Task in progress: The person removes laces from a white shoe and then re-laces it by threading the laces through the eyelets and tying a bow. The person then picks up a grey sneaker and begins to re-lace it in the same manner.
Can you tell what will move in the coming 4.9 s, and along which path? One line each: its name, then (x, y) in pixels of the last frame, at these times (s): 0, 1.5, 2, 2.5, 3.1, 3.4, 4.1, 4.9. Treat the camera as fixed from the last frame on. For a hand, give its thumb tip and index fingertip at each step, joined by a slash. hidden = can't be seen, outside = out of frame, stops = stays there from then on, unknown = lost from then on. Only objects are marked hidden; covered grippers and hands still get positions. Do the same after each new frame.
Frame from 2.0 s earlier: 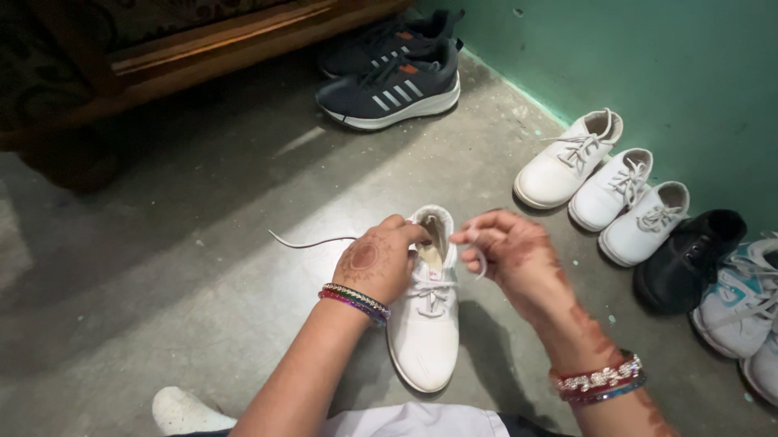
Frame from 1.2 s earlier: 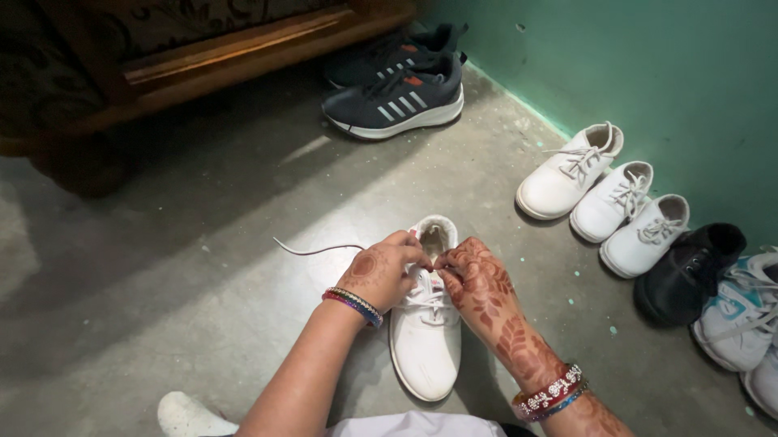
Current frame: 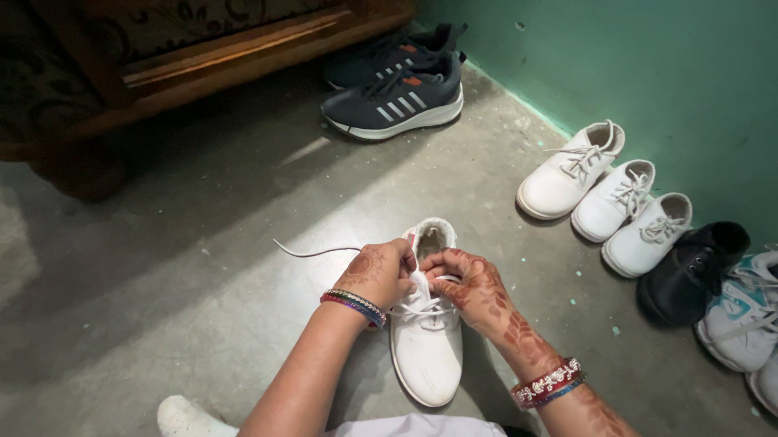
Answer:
white shoelace: (425, 301) (418, 295) (413, 293) (416, 291) (396, 281) (431, 292) (417, 281) (424, 283)
left hand: (408, 286)/(409, 268) (400, 283)/(387, 285) (404, 230)/(402, 246) (399, 258)/(382, 253) (346, 223)/(326, 208) (444, 252)/(440, 241) (379, 210)/(396, 214) (391, 225)/(389, 198)
right hand: (430, 284)/(425, 267) (432, 286)/(427, 264) (433, 278)/(429, 268) (448, 274)/(435, 262) (418, 310)/(414, 291) (447, 249)/(440, 255) (421, 276)/(422, 247) (455, 249)/(455, 241)

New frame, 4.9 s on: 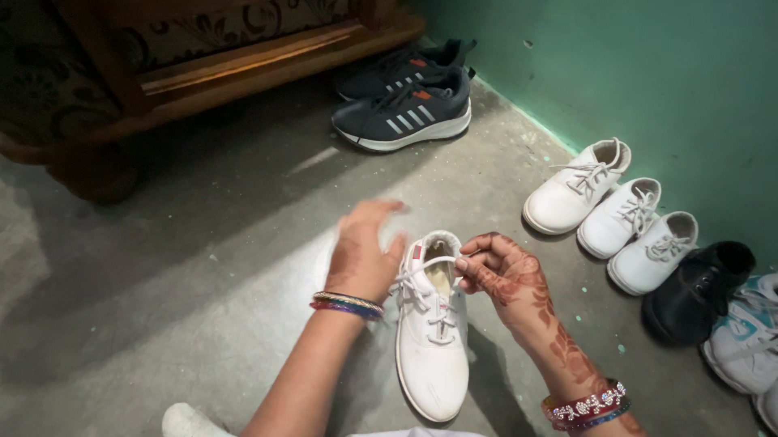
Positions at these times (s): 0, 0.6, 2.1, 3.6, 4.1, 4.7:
white shoelace: (432, 295) (442, 307) (449, 307) (454, 301) (445, 313) (444, 312)
left hand: (401, 237)/(400, 209) (437, 268)/(436, 262) (449, 298)/(448, 289) (447, 297)/(440, 293) (421, 296)/(441, 290) (417, 303)/(440, 291)
right hand: (464, 262)/(463, 253) (450, 287)/(447, 278) (468, 309)/(465, 301) (533, 249)/(534, 249) (466, 302)/(473, 302) (464, 304)/(470, 304)

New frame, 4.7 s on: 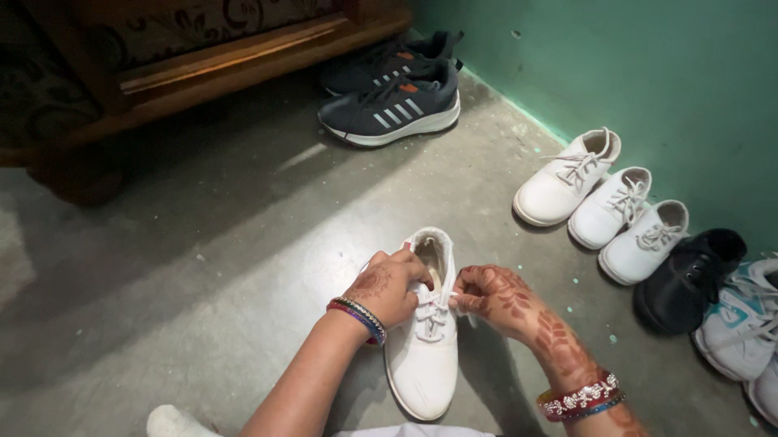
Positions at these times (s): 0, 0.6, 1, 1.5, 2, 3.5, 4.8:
white shoe with red tag: (422, 325) (426, 324) (426, 324) (426, 324) (426, 324) (420, 324) (433, 312)
left hand: (407, 300)/(429, 288) (409, 298)/(401, 291) (405, 301)/(393, 296) (415, 289)/(410, 292) (406, 235)/(404, 238) (432, 283)/(401, 269) (356, 223)/(369, 237)
right hand: (454, 300)/(461, 300) (459, 295)/(466, 299) (467, 300)/(479, 302) (462, 294)/(468, 300) (507, 232)/(489, 235) (441, 287)/(437, 280) (495, 243)/(484, 233)

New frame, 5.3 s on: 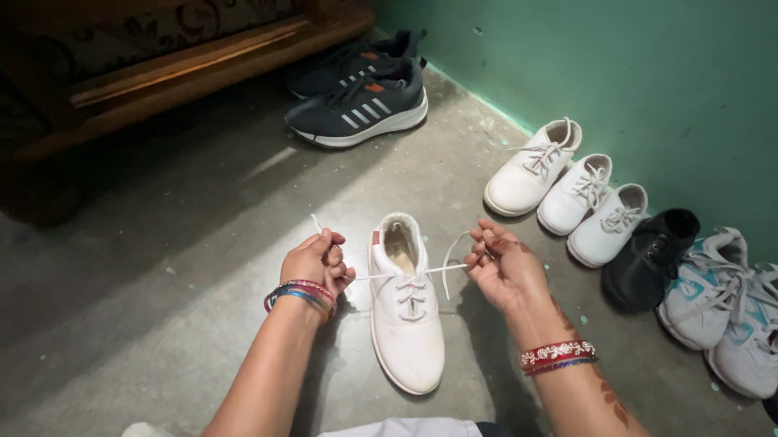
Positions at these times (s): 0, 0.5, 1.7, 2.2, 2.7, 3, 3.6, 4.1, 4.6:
white shoelace: (411, 282) (399, 261) (417, 265) (429, 259) (425, 260) (419, 265) (413, 264) (415, 273) (413, 263)
left hand: (324, 229)/(339, 241) (356, 210)/(380, 217) (418, 268)/(411, 230) (426, 275)/(431, 260) (421, 272)/(425, 254) (417, 261)/(414, 255) (402, 245)/(406, 252) stops
right hand: (489, 234)/(483, 221) (397, 276)/(392, 243) (423, 247)/(419, 243) (433, 250)/(428, 242) (431, 249)/(426, 242) (428, 259)/(431, 250) (428, 243)/(426, 255) (446, 254)/(451, 238) (418, 259)/(418, 238)

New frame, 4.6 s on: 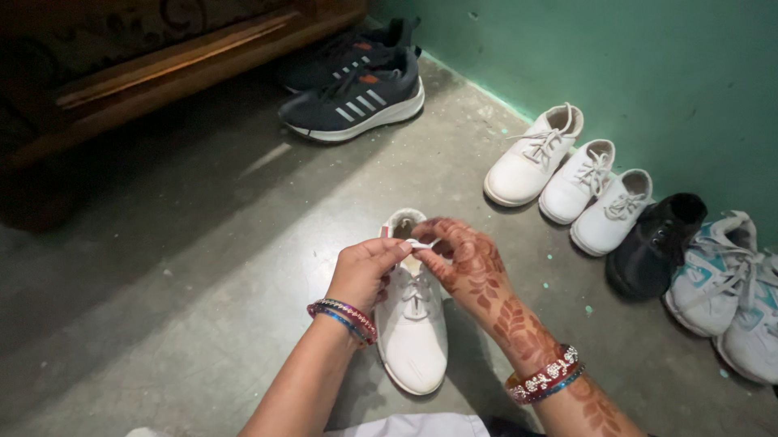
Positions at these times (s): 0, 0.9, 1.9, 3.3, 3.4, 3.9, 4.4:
white shoelace: (415, 260) (416, 275) (418, 276) (420, 277) (417, 278) (417, 276) (423, 272)
left hand: (407, 245)/(412, 252) (399, 250)/(402, 268) (396, 248)/(408, 246) (392, 232)/(407, 250) (393, 234)/(407, 251) (391, 254)/(405, 247) (409, 269)/(437, 241)
right hand: (420, 255)/(419, 234) (457, 256)/(453, 267) (474, 244)/(464, 245) (438, 242)/(430, 230) (438, 240)/(432, 227) (441, 244)/(444, 238) (419, 263)/(413, 252)

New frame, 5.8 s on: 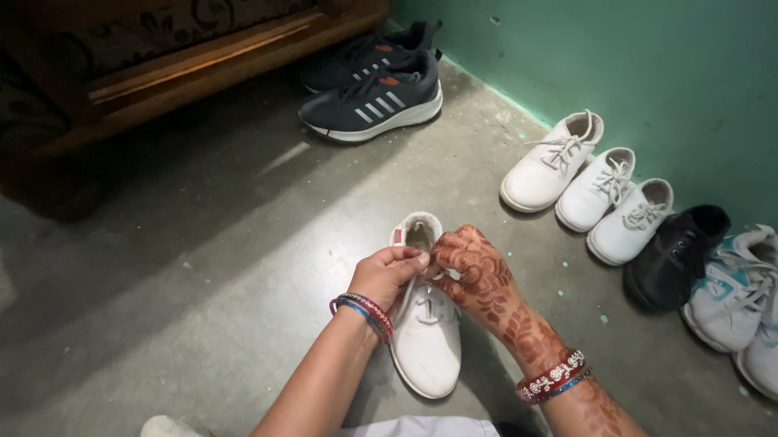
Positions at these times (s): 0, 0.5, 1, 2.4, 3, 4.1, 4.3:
white shoe with red tag: (423, 307) (423, 307) (423, 307) (423, 267) (423, 257) (436, 257) (453, 262)
white shoelace: (429, 274) (429, 273) (427, 272) (441, 244) stops
left hand: (422, 257)/(421, 252) (395, 246)/(389, 234) (388, 244)/(388, 232) (425, 292)/(434, 239) (432, 298)/(425, 229) (433, 304)/(423, 237) (443, 312)/(431, 238)
right hand: (433, 283)/(431, 267) (472, 270)/(473, 279) (477, 246)/(477, 255) (444, 282)/(440, 247) (435, 280)/(433, 229) (448, 279)/(444, 230) (476, 295)/(467, 245)

